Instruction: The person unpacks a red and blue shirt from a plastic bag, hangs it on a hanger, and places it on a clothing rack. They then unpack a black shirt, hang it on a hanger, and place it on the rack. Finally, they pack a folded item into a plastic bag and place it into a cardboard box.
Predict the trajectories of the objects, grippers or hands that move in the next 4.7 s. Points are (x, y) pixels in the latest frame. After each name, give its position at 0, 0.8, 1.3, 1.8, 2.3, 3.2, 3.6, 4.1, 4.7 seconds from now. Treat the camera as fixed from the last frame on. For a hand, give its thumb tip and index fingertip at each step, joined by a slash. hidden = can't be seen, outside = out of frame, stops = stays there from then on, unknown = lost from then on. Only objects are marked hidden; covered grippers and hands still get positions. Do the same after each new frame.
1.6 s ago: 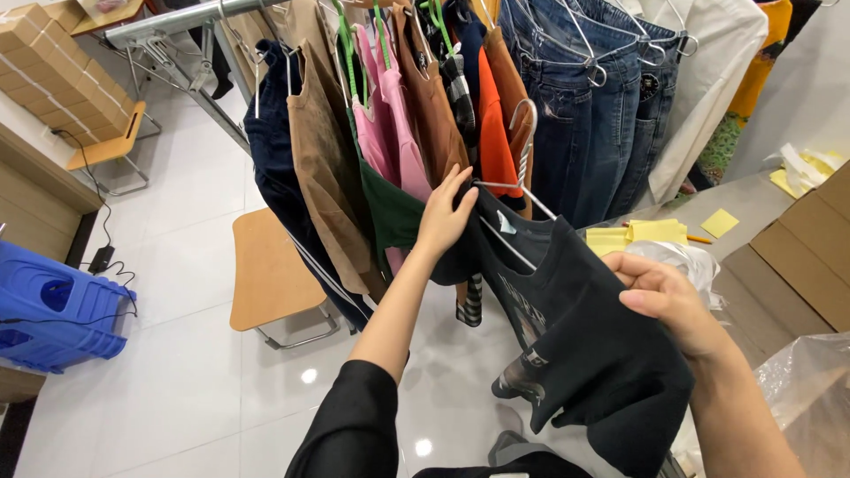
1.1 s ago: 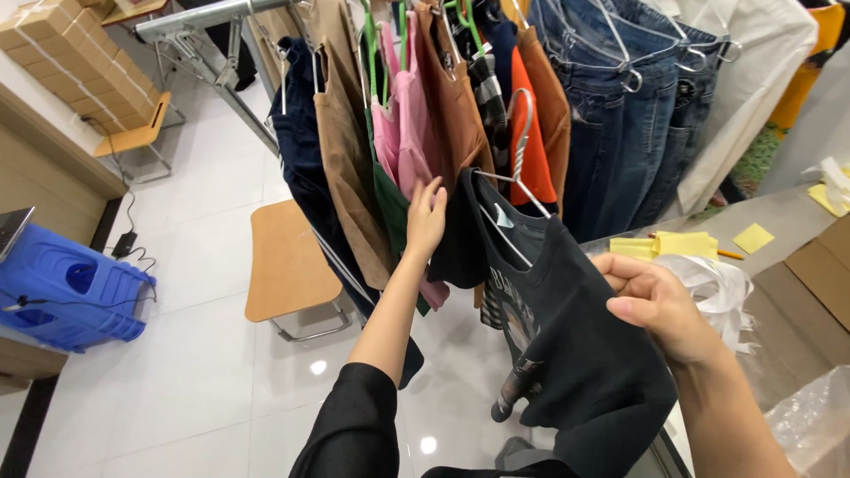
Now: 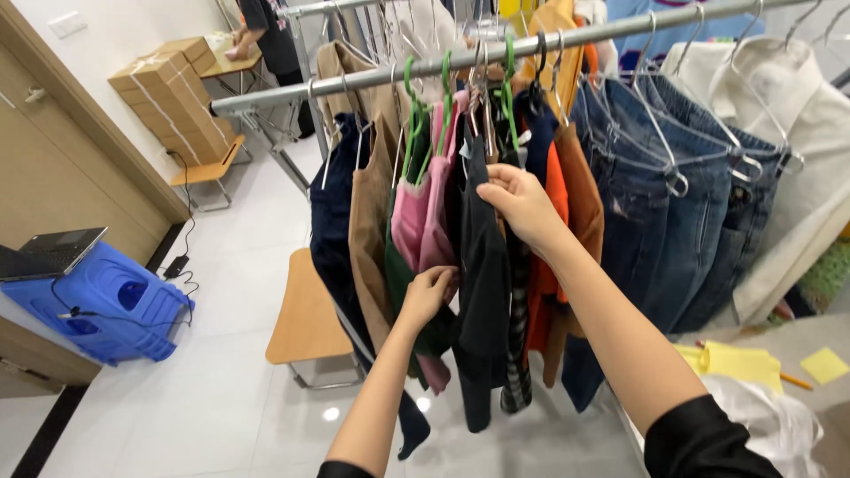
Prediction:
black graphic T-shirt on a white hanger: (481, 279) (475, 270) (481, 278) (482, 283) (491, 283) (496, 258) (500, 235) (470, 294) (470, 294)
red-orange shirt with navy trim: (551, 212) (551, 212) (558, 225) (593, 210) outside stops
rust-brown top: (582, 219) (580, 231) (596, 241) (639, 230) (612, 287) stops
black and white plaid shirt: (518, 319) (518, 319) (518, 319) (518, 319) (540, 242) (567, 253) (529, 318) stops
left hand: (452, 269)/(458, 267) (489, 200)/(497, 161) (516, 184)/(495, 163) (519, 194)/(500, 187) (530, 187)/(525, 181) (498, 185)/(485, 159) (523, 297)/(516, 276) outside outside
right hand: (477, 189)/(471, 175) (587, 174)/(567, 147) (543, 173)/(554, 143) (571, 162)/(582, 150) (556, 170)/(562, 177) (549, 180)/(551, 178) (560, 294)/(557, 287) outside outside

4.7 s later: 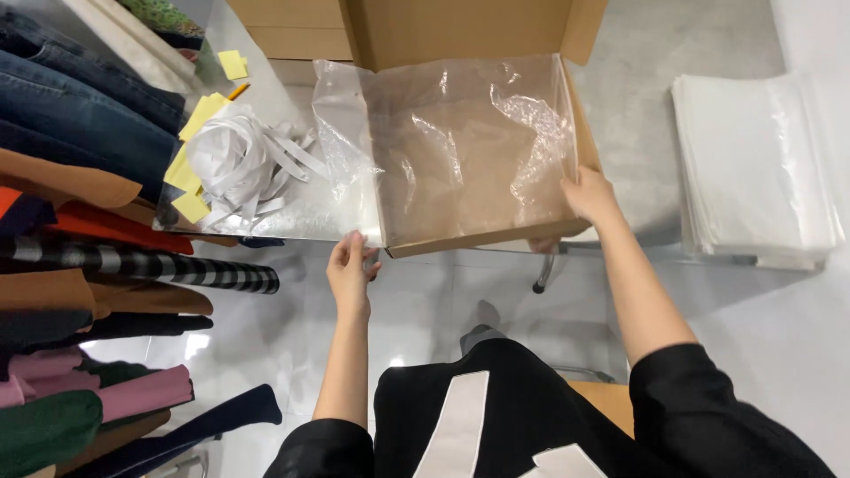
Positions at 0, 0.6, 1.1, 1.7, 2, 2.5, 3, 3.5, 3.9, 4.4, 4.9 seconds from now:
clear plastic bag: (449, 149) (436, 145) (451, 154) (483, 220) (486, 216) (486, 207) (482, 194) (490, 185) (511, 183) (525, 203) (514, 211)
left hand: (357, 234)/(358, 238) (321, 249)/(324, 249) (311, 234)/(318, 233) (350, 238)/(358, 244) (343, 229)/(352, 246) (355, 174)/(337, 179) (332, 169)/(341, 180) (333, 189)/(334, 217) (496, 148)/(468, 106) (471, 146)/(464, 142) (471, 148)/(469, 149)
right hand: (554, 177)/(570, 171) (535, 194)/(549, 191) (586, 154)/(593, 151) (615, 200)/(625, 193) (628, 193)/(626, 194) (597, 152)/(601, 148) (609, 149)/(611, 152) (632, 110)/(626, 115) (638, 99)/(632, 104) (618, 259)/(646, 261) (549, 273)/(543, 273)

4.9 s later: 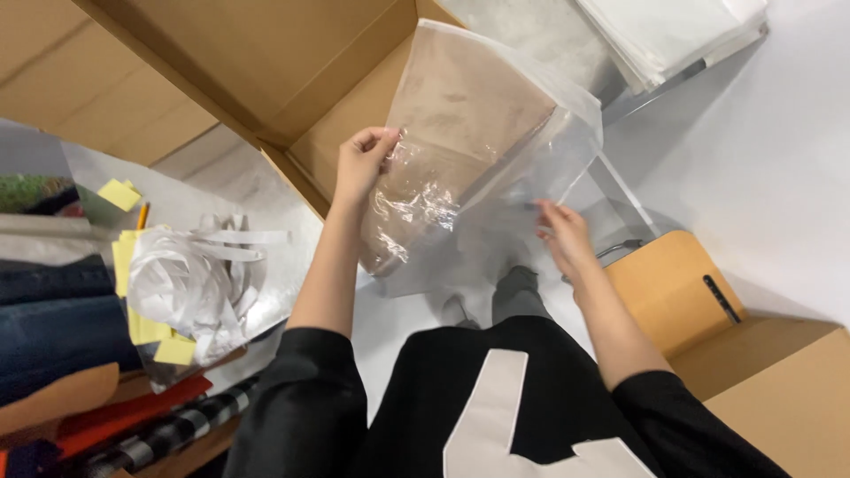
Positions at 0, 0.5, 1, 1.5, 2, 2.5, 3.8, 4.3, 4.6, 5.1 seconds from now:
clear plastic bag: (475, 166) (510, 188) (432, 167) (408, 217) (401, 216) (401, 219) (427, 217) (439, 216) (459, 177) (653, 44)
left hand: (398, 134)/(398, 135) (347, 95)/(338, 129) (300, 127)/(266, 58) (306, 218)/(307, 209) (316, 224)/(316, 225) (305, 228)/(307, 225) (327, 221)/(335, 232) (339, 227)/(344, 234) (343, 181)/(347, 178) (523, 14)/(511, 26)
right hand: (542, 200)/(536, 202) (690, 124)/(678, 133) (586, 112)/(604, 49) (495, 145)/(507, 117) (511, 177)/(512, 175) (516, 187)/(515, 187) (522, 208)/(533, 190) (534, 196)/(532, 196) (557, 179)/(559, 159) (725, 87)/(726, 89)

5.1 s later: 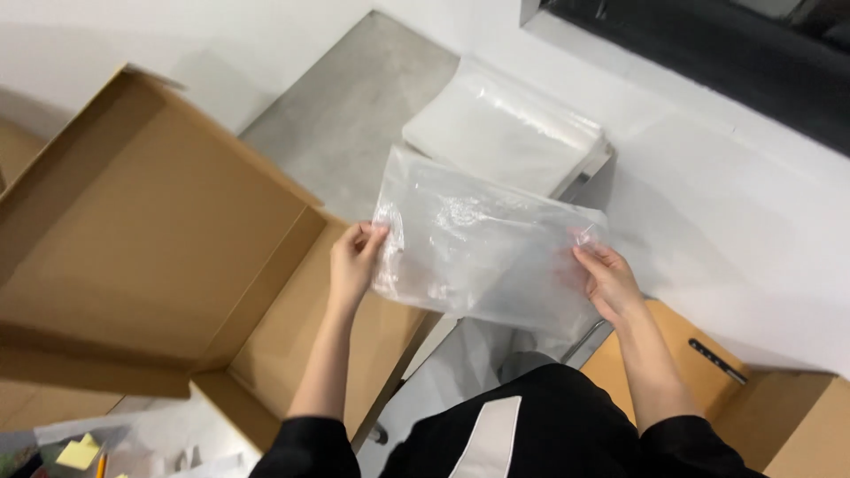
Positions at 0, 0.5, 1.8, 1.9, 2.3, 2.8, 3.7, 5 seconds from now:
clear plastic bag: (485, 246) (508, 136) (504, 132) (503, 130) (503, 133) (501, 125) (506, 138) (506, 138)
cardboard box with hinged lid: (252, 299) (252, 299) (252, 299) (252, 299) (252, 299) (252, 299) (252, 299) (284, 311)
left hand: (385, 231)/(380, 239) (455, 165)/(442, 175) (474, 163)/(461, 139) (475, 164)/(459, 136) (511, 100)/(508, 79) (510, 89)/(492, 65) (453, 171)/(429, 162) outside/(236, 453)
right hand: (571, 246)/(574, 246) (574, 138)/(576, 154) (505, 108)/(494, 92) (502, 108)/(493, 91) (504, 112)/(498, 95) (526, 128)/(526, 109) (486, 166)/(495, 144) (273, 223)/(273, 211)

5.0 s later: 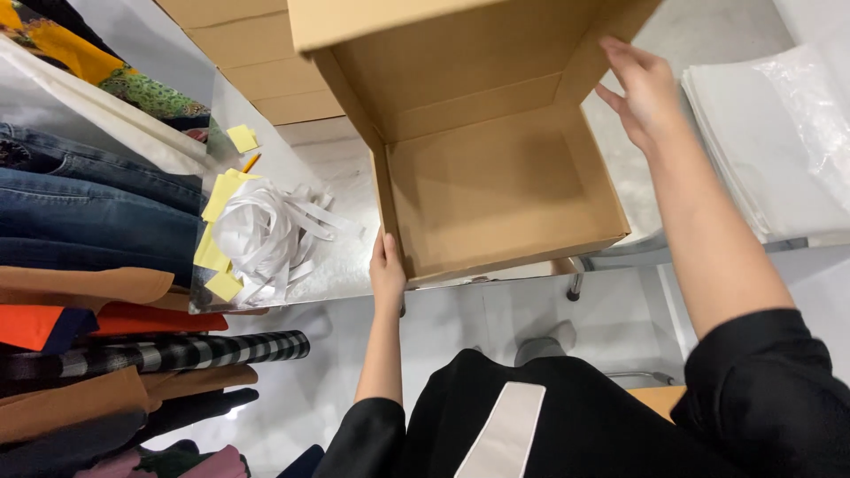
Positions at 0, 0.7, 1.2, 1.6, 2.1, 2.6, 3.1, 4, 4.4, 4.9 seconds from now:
cardboard box with hinged lid: (485, 146) (511, 188) (502, 195) (508, 196) (495, 197) (504, 181) (512, 141) (523, 148) (523, 141) (495, 155)
left hand: (387, 237)/(386, 223) (388, 232)/(391, 219) (400, 249)/(395, 229) (387, 263)/(406, 234) (412, 263)/(396, 237) (333, 267)/(368, 228) (277, 200)/(288, 154) (298, 199)/(303, 151) (304, 179)/(303, 141) (347, 198)/(316, 149)
right hand: (611, 49)/(601, 40) (660, 262)/(646, 259) (649, 282)/(672, 243) (682, 280)/(671, 256) (657, 264)/(656, 251) (698, 197)/(636, 203) (770, 114)/(681, 101) (777, 99)/(697, 97) (776, 74)/(694, 69) (642, 152)/(685, 79)

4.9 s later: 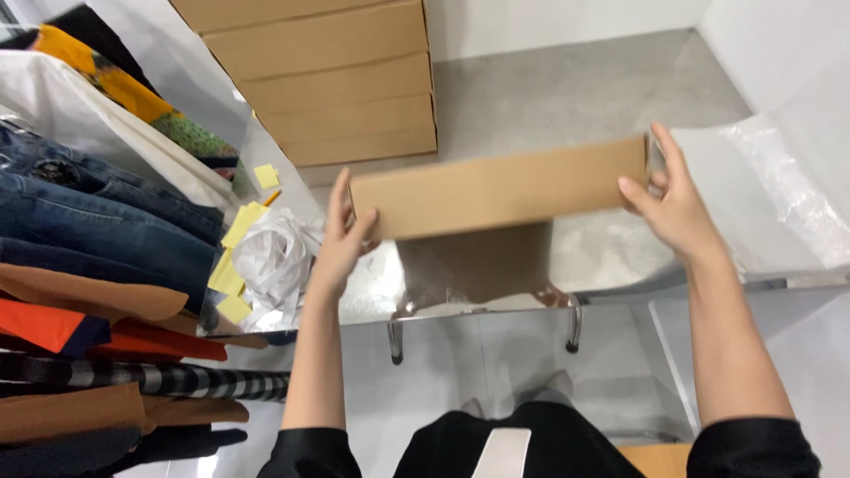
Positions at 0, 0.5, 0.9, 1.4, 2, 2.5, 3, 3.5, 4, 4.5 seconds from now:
cardboard box with hinged lid: (498, 189) (568, 149) outside outside outside outside hidden hidden hidden hidden
left hand: (370, 211)/(346, 172) (399, 179)/(400, 154) (287, 78)/(266, 47) outside outside (287, 5)/outside (356, 91)/(333, 43) (485, 291)/(478, 266) stops
right hand: (623, 179)/(652, 123) (735, 175)/(769, 154) (770, 90)/outside outside outside outside (445, 82)/(440, 25) (550, 282)/(564, 260) (554, 286)/(568, 262) (556, 291)/(568, 265)

